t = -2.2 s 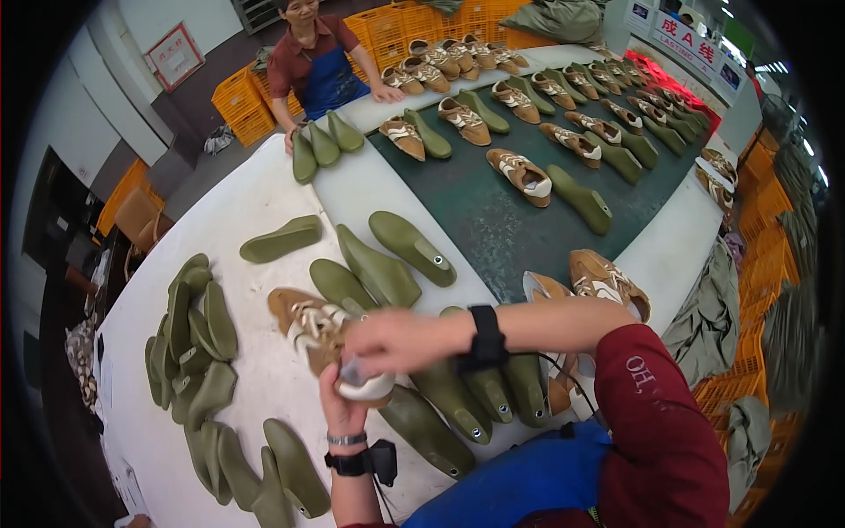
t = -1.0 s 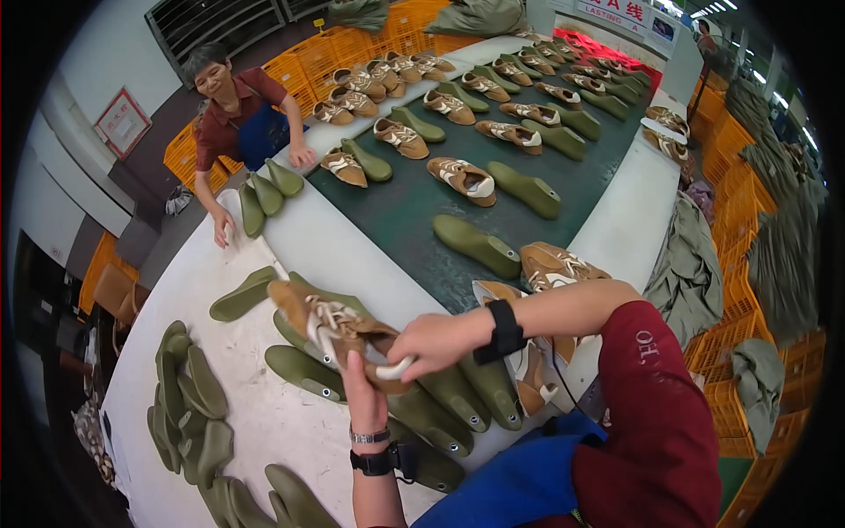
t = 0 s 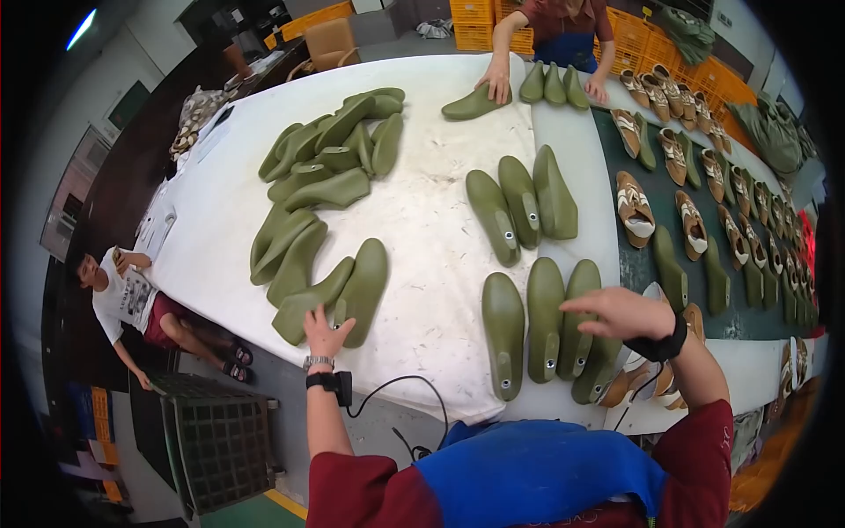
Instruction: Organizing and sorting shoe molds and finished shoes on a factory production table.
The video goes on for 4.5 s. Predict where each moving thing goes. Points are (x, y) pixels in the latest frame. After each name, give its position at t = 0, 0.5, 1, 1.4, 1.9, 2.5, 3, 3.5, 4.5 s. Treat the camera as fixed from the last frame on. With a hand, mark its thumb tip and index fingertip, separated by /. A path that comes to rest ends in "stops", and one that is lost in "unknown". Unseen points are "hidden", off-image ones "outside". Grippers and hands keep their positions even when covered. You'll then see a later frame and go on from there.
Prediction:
green shoe last: (363, 290) (468, 316) (478, 317) stops
green shoe last: (312, 301) (312, 301) (349, 305) (439, 319) stops
green shoe last: (298, 261) (298, 261) (298, 261) (298, 261) (311, 252) (498, 109) stops
green shoe last: (330, 191) (330, 191) (330, 191) (330, 191) (330, 191) (325, 196) (378, 183) (454, 118) (454, 118)
green shoe last: (281, 246) (281, 246) (281, 246) (281, 246) (281, 246) (281, 246) (281, 246) (280, 252) (452, 211)
left hand: (351, 325)/(325, 302) (469, 354)/(455, 336) (348, 321)/(330, 319) (394, 292)/(376, 279) (314, 300)/(285, 270) (386, 181)/(378, 162) (395, 174)/(376, 145) (327, 201)/(305, 199) (271, 256)/(258, 245)
right hand: (587, 329)/(568, 307) (555, 374)/(566, 339) (578, 367)/(606, 331) (580, 365)/(606, 327) (582, 371)/(609, 333) (585, 379)/(612, 342) (583, 365)/(610, 334) (581, 366)/(608, 335) (582, 373)/(611, 336)

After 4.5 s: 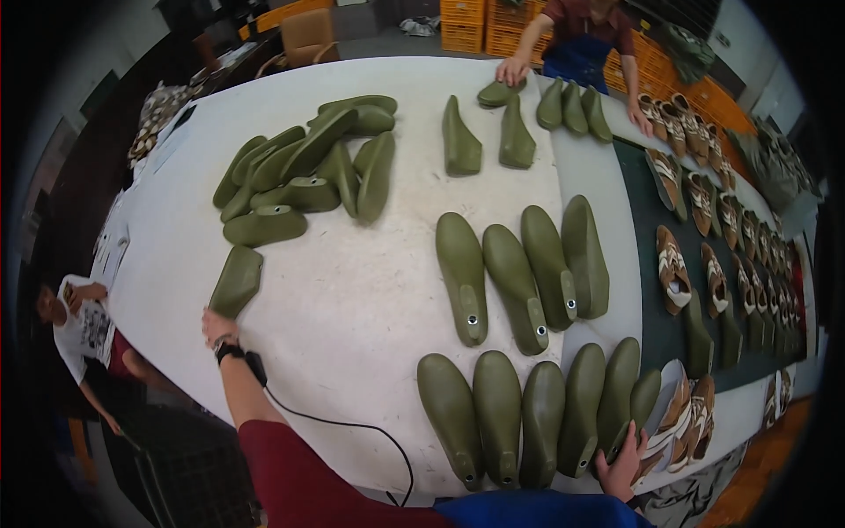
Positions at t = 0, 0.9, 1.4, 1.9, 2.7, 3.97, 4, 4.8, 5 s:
green shoe last: (238, 281) (409, 281) (431, 289) stops
green shoe last: (265, 227) (265, 227) (267, 228) (296, 243) (431, 124) stops
green shoe last: (375, 176) (375, 176) (375, 176) (375, 176) (384, 199) (336, 381) (339, 369) (433, 157) (433, 157)
green shoe last: (297, 195) (297, 195) (297, 195) (297, 195) (297, 195) (297, 195) (297, 195) (299, 303) (348, 217)
left hand: (235, 314)/(218, 298) (417, 268)/(383, 246) (293, 207)/(274, 202) (280, 258)/(274, 252) (368, 234)/(351, 218) (337, 392)/(337, 385) (334, 378)/(340, 371) (309, 310)/(305, 312) (355, 241)/(359, 231)
right hand: (604, 458)/(637, 424) (603, 455)/(634, 421) (605, 455)/(633, 424) (602, 456)/(634, 424) (600, 457)/(631, 423) (604, 440)/(633, 407) (603, 441)/(633, 409) stops

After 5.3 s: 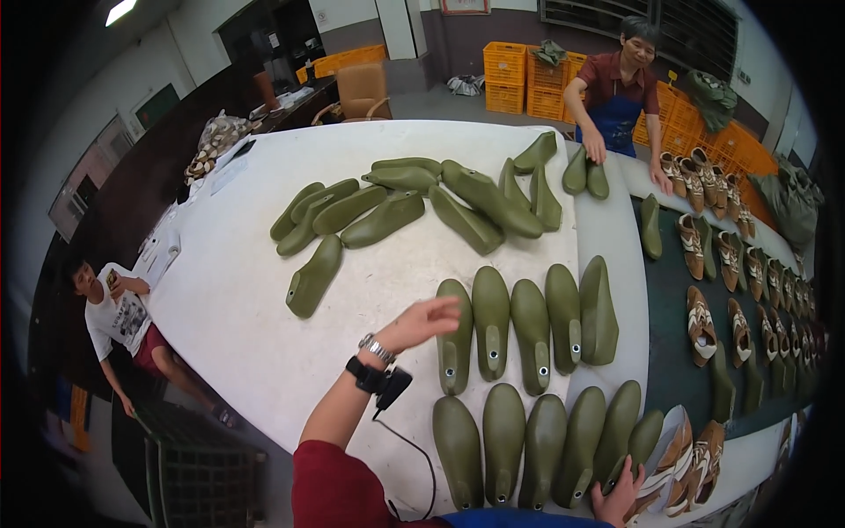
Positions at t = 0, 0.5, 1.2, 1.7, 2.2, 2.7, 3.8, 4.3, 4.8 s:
green shoe last: (492, 198) (546, 253) stops
green shoe last: (314, 276) (314, 276) (314, 276) (320, 272) (441, 239) (457, 235) stops
green shoe last: (383, 219) (383, 219) (383, 219) (383, 219) (383, 219) (388, 213) (426, 201) stops
green shoe last: (304, 226) (304, 226) (304, 226) (311, 223) (322, 223) (318, 222) (278, 271) stops
green shoe last: (325, 199) (325, 199) (325, 199) (325, 199) (325, 199) (325, 199) (326, 199) (341, 211) (346, 212)
left hand: (450, 326)/(455, 301) (368, 481)/(367, 459) (265, 329)/(270, 312) (295, 260)/(295, 241) (320, 244)/(311, 223) (320, 242)/(310, 223) (279, 293)/(283, 268) stops
right hand: (602, 484)/(631, 456) (595, 475)/(629, 446) (335, 434)/(337, 402) (308, 290)/(316, 273) (464, 249)/(447, 240) (382, 237)/(376, 210) (326, 217)/(317, 206) (336, 230)/(325, 220) (287, 230)/(284, 224)

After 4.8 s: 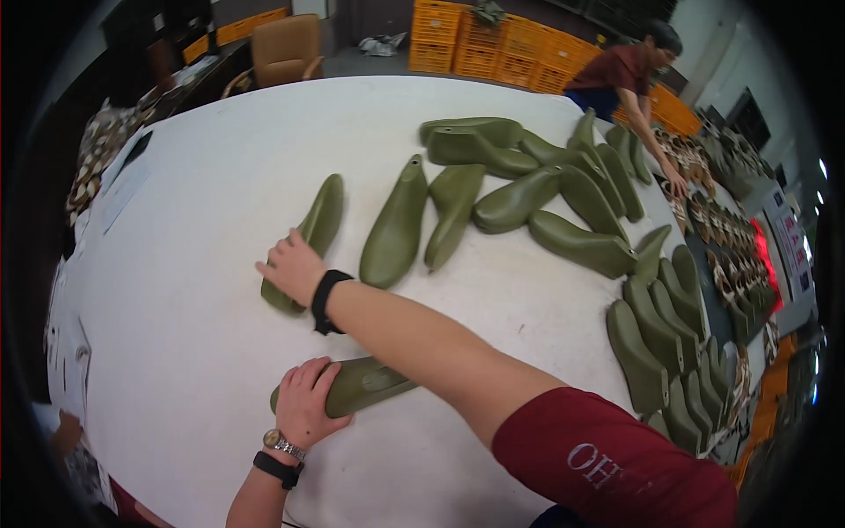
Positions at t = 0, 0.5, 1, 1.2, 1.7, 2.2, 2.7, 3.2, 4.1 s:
green shoe last: (349, 388) (450, 504) outside (553, 523) (631, 517) (617, 508) (628, 506) (672, 478) (682, 472)
green shoe last: (304, 244) (439, 365) (610, 469) (608, 473) (599, 476) (612, 493) (748, 435) (760, 321) (733, 322)
left hand: (347, 413)/(340, 368) (381, 488)/(399, 458) (454, 500)/(431, 478) (491, 503)/(475, 487) (580, 509)/(574, 493) (577, 498)/(562, 480) (575, 500)/(551, 489) (613, 489)/(594, 490) (620, 497)/(599, 502)
right hand: (286, 279)/(272, 265) (444, 419)/(422, 417) (583, 500)/(596, 470) (583, 502)/(605, 472) (593, 499)/(610, 456) (616, 510)/(615, 481) (755, 435)/(744, 442) (768, 316)/(761, 320) (763, 342)/(757, 338)

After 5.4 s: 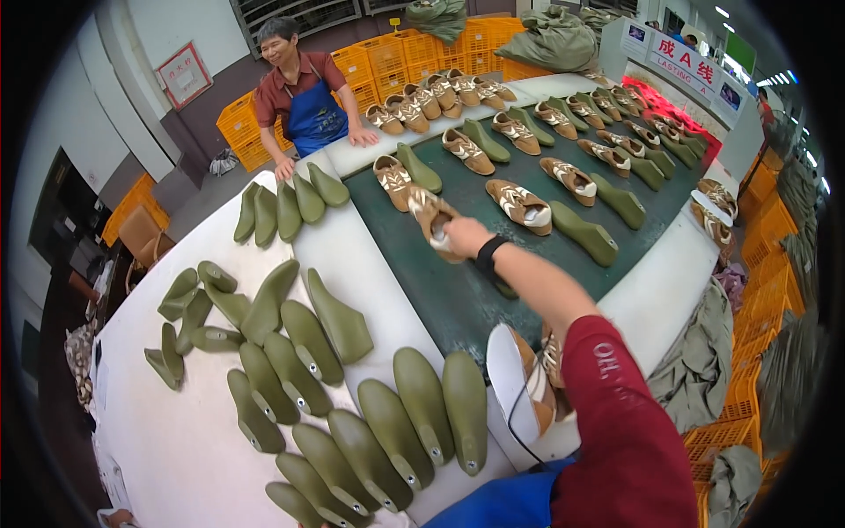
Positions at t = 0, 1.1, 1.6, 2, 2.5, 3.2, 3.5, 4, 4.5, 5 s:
green shoe last: (298, 506) (298, 506) (298, 506) (298, 506) (316, 523) (410, 455) (430, 305) (432, 281) (455, 303) (455, 303)
tan sneaker with white stripes: (436, 222) (480, 248) stops
tan sneaker with white stripes: (516, 383) (516, 383) (516, 383) (516, 383) (516, 383) (516, 383) (516, 383) (516, 383) (522, 400) (523, 400)
right hand: (455, 241)/(456, 235) (497, 420)/(466, 399) unknown

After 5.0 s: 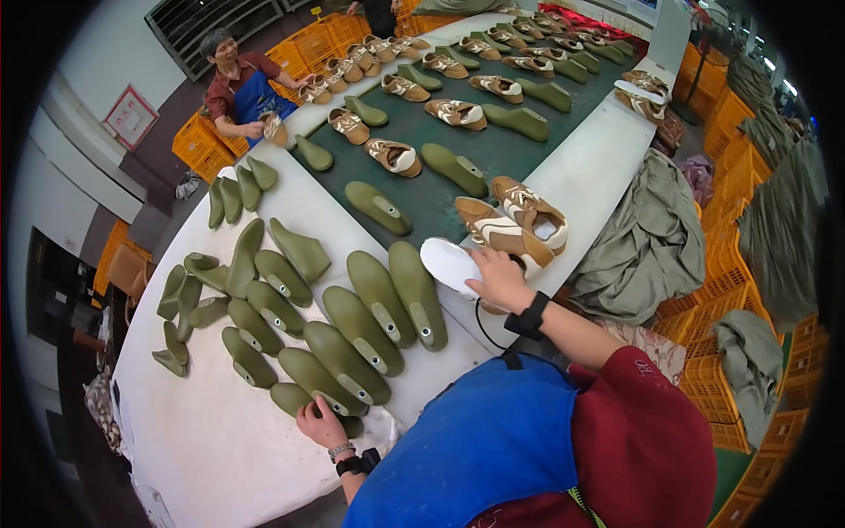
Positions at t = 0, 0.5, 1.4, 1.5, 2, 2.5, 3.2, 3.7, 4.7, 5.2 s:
tan sneaker with white stripes: (462, 271) (480, 281) (389, 380) (388, 381) (365, 294) (336, 179) (342, 190) stops
tan sneaker with white stripes: (502, 232) (502, 232) (502, 232) (502, 232) (502, 232) (502, 232) (502, 232) (502, 232) (473, 240) (475, 260)
left hand: (319, 399)/(315, 405) (320, 400)/(316, 407) (319, 381)/(318, 373) (317, 382)/(319, 376) (304, 389)/(294, 387) (316, 415)/(308, 413) (313, 419)/(307, 418) (304, 409)/(299, 408) stops
right hand: (470, 280)/(477, 255) (545, 287)/(533, 285) (472, 360)/(443, 343) (473, 355)/(445, 343) (425, 291)/(419, 287) (343, 196)/(349, 189) (358, 228)/(342, 217) (422, 349)/(412, 330) (508, 249)/(500, 241) (450, 307)/(441, 278)

